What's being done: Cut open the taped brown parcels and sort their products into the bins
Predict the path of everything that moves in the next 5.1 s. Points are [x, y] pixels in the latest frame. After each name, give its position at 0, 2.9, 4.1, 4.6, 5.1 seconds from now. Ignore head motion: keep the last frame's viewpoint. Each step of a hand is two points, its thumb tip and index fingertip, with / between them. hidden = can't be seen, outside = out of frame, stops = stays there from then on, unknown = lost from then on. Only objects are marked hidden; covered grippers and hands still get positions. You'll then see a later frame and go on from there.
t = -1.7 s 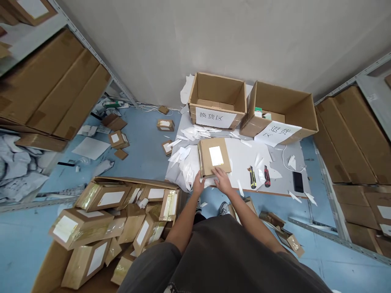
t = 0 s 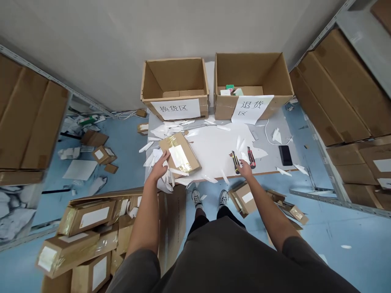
yellow and black utility knife: [235, 162] [206, 169] [210, 166] [209, 166] [214, 171]
left hand: [169, 165]/[169, 152] [181, 162]/[167, 147] [193, 177]/[197, 162] [193, 177]/[197, 164] [196, 163]/[196, 155]
right hand: [237, 165]/[238, 160] [212, 178]/[205, 168] [211, 166]/[211, 167] [208, 164]/[209, 167] [214, 169]/[214, 174]

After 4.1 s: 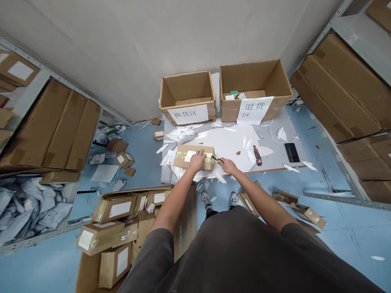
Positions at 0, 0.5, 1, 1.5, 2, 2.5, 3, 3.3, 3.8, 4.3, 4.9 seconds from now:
yellow and black utility knife: [218, 161] [217, 161] [222, 165] [222, 162] [222, 159] [222, 158] [220, 155] [227, 154] [215, 161] [211, 143] [210, 146]
left hand: [204, 171]/[207, 158] [203, 171]/[207, 159] [205, 159]/[205, 151] [205, 156]/[206, 149] [205, 157]/[207, 152] [204, 157]/[206, 153] [204, 157]/[206, 153] [205, 159]/[207, 154] [188, 155]/[186, 147] [194, 164]/[186, 160] [196, 164]/[193, 165]
right hand: [219, 160]/[219, 163] [217, 159]/[218, 162] [222, 164]/[222, 168] [219, 162]/[219, 161] [220, 161]/[219, 157] [220, 160]/[220, 156] [220, 157]/[219, 154] [225, 155]/[225, 153] [208, 161]/[215, 161] [207, 140]/[211, 142] [204, 150]/[210, 148]

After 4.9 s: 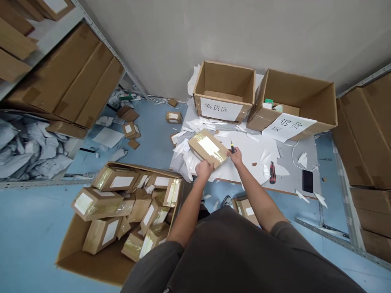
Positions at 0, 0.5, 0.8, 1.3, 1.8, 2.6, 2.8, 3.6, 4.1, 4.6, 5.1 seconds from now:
yellow and black utility knife: [233, 150] [239, 165] [233, 166] [232, 163] [229, 159] [229, 161] [230, 163] [231, 177] [236, 168] [233, 165] [233, 165]
left hand: [213, 163]/[208, 162] [211, 168]/[218, 157] [213, 170]/[218, 157] [213, 170]/[219, 159] [214, 169]/[217, 157] [215, 172]/[220, 158] [215, 172]/[219, 158] [214, 171]/[220, 158] [221, 159]/[226, 148] [220, 158]/[222, 153] [219, 158]/[222, 154]
right hand: [225, 151]/[231, 151] [233, 160]/[237, 164] [231, 165]/[232, 167] [231, 164]/[232, 167] [227, 160]/[228, 160] [230, 164]/[231, 163] [231, 165]/[232, 165] [226, 171]/[229, 176] [238, 167]/[236, 171] [232, 167]/[234, 165] [232, 167]/[234, 165]

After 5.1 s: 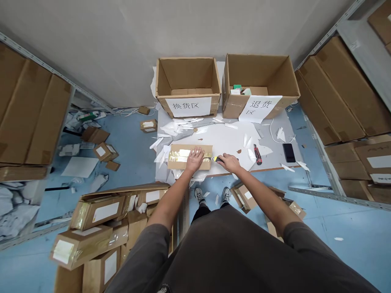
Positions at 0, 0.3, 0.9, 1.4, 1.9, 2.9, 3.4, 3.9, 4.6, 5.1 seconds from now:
yellow and black utility knife: [219, 160] [219, 159] [219, 161] [224, 162] [221, 158] [219, 156] [219, 155] [218, 154] [233, 155] [241, 154]
right hand: [218, 162]/[219, 159] [218, 161]/[220, 158] [219, 164]/[220, 161] [222, 165]/[223, 162] [219, 161]/[219, 157] [220, 158]/[220, 156] [219, 158]/[219, 156] [219, 157]/[219, 154] [230, 154]/[230, 153] [242, 151]/[242, 152]

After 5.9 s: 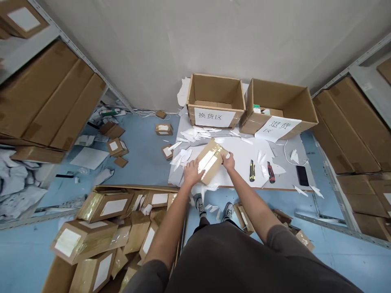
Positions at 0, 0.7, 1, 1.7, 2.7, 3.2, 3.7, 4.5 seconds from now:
taped brown cardboard parcel: [210, 161] [210, 158] [210, 160] [208, 164] [211, 158] [211, 159] [209, 158] [203, 155]
green and pink product box: hidden [214, 160] [214, 160] [214, 160] [214, 160] [213, 157] [208, 157] [243, 148]
left hand: [203, 170]/[198, 159] [197, 166]/[197, 160] [208, 170]/[211, 164] [211, 186]/[211, 181] [213, 182]/[214, 180] [213, 181]/[213, 180] [210, 181]/[210, 181] [239, 170]/[229, 151]

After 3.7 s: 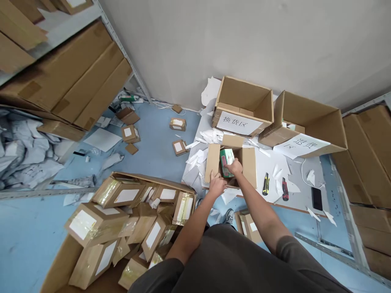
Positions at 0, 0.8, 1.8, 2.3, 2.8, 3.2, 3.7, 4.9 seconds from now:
taped brown cardboard parcel: [229, 164] [222, 160] stops
green and pink product box: [227, 162] [274, 162] [263, 152] [280, 156] [298, 165] [294, 165] [304, 168] [312, 170]
left hand: [227, 187]/[227, 188] [264, 184]/[257, 162] [263, 171]/[252, 155] [274, 174]/[264, 155] [291, 183]/[277, 161] [286, 185]/[276, 165] [299, 188]/[280, 165] [302, 189]/[289, 168]
right hand: [225, 166]/[233, 161] [276, 168]/[273, 162] [263, 138]/[260, 137] [280, 161]/[278, 152] [300, 174]/[289, 164] [296, 175]/[291, 165] [302, 180]/[296, 169] [318, 180]/[311, 167]

